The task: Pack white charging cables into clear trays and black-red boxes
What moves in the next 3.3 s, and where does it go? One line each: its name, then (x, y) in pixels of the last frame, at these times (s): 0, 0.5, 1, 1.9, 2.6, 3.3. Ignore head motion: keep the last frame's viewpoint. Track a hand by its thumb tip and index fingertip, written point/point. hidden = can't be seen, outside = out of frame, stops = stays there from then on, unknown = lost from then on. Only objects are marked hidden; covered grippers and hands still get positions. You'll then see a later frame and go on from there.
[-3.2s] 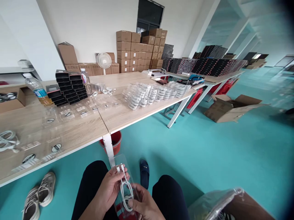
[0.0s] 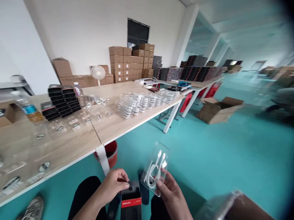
coiled white charging cable: (154, 171) (143, 177) (146, 184) outside outside outside
clear plastic tray: (155, 169) (145, 173) (147, 180) outside outside outside
black-red retail box: (131, 204) (139, 214) (142, 217) (136, 219) outside outside
left hand: (129, 183)/(129, 181) (134, 178)/(140, 184) (144, 193)/(146, 185) (132, 195)/(134, 198) (133, 197)/(135, 194) (132, 208)/(136, 201)
right hand: (158, 178)/(158, 167) (144, 185)/(149, 184) (153, 169)/(157, 152) (144, 197)/(143, 190) (140, 201)/(139, 200) (144, 212)/(140, 207)

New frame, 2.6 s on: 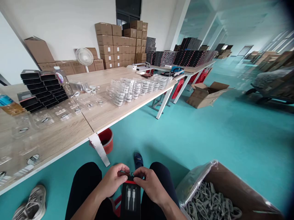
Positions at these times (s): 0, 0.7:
left hand: (128, 175)/(131, 172) (128, 184)/(131, 178)
right hand: (135, 178)/(134, 177) (138, 186)/(135, 182)

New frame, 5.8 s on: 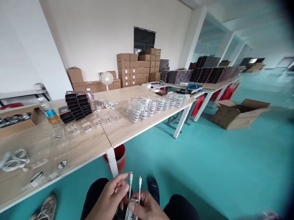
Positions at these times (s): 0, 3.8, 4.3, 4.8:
coiled white charging cable: (133, 203) hidden hidden (151, 192)
clear plastic tray: (87, 126) (82, 122) (103, 145) (134, 186)
left hand: (130, 185)/(131, 181) (94, 131)/(96, 124) (108, 155)/(117, 153) (134, 200)/(127, 183)

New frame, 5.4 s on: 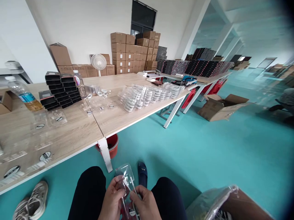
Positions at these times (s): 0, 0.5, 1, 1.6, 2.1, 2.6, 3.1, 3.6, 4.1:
coiled white charging cable: (132, 197) (128, 202) (125, 198) (126, 199) (127, 202) (125, 200) (126, 193) (124, 193) (121, 204)
clear plastic tray: (128, 191) (125, 192) (122, 194) (124, 192) (125, 195) (122, 195) (125, 194) (124, 195) (120, 200)
left hand: (126, 187)/(124, 177) (125, 180)/(123, 183) (122, 176)/(119, 181) (122, 177)/(121, 176) (125, 181)/(126, 179) (126, 178)/(123, 182) (117, 172)/(117, 174) (117, 171)/(115, 174) (119, 176)/(116, 180)
right hand: (130, 190)/(133, 199) (127, 192)/(129, 203) (129, 197)/(126, 199) (129, 185)/(129, 195) (133, 188)/(130, 196) (133, 194)/(131, 198) (133, 207)/(129, 206) (126, 211)/(129, 189) (121, 219)/(124, 212)

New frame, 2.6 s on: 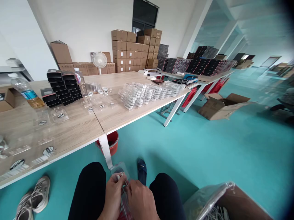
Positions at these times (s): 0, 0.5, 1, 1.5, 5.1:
coiled white charging cable: (125, 193) (125, 187) (124, 186) (121, 196) hidden
left hand: (126, 172)/(123, 176) (118, 167)/(117, 169) (117, 166)/(116, 169) (120, 170)/(116, 175) unknown
right hand: (132, 187)/(131, 191) (132, 200)/(129, 199) (126, 202)/(129, 183) (121, 210)/(124, 204) unknown

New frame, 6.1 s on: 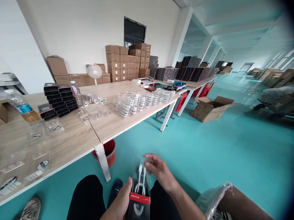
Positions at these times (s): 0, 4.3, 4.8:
right hand: (145, 162)/(143, 158) (131, 174)/(123, 180) (134, 175)/(124, 177)

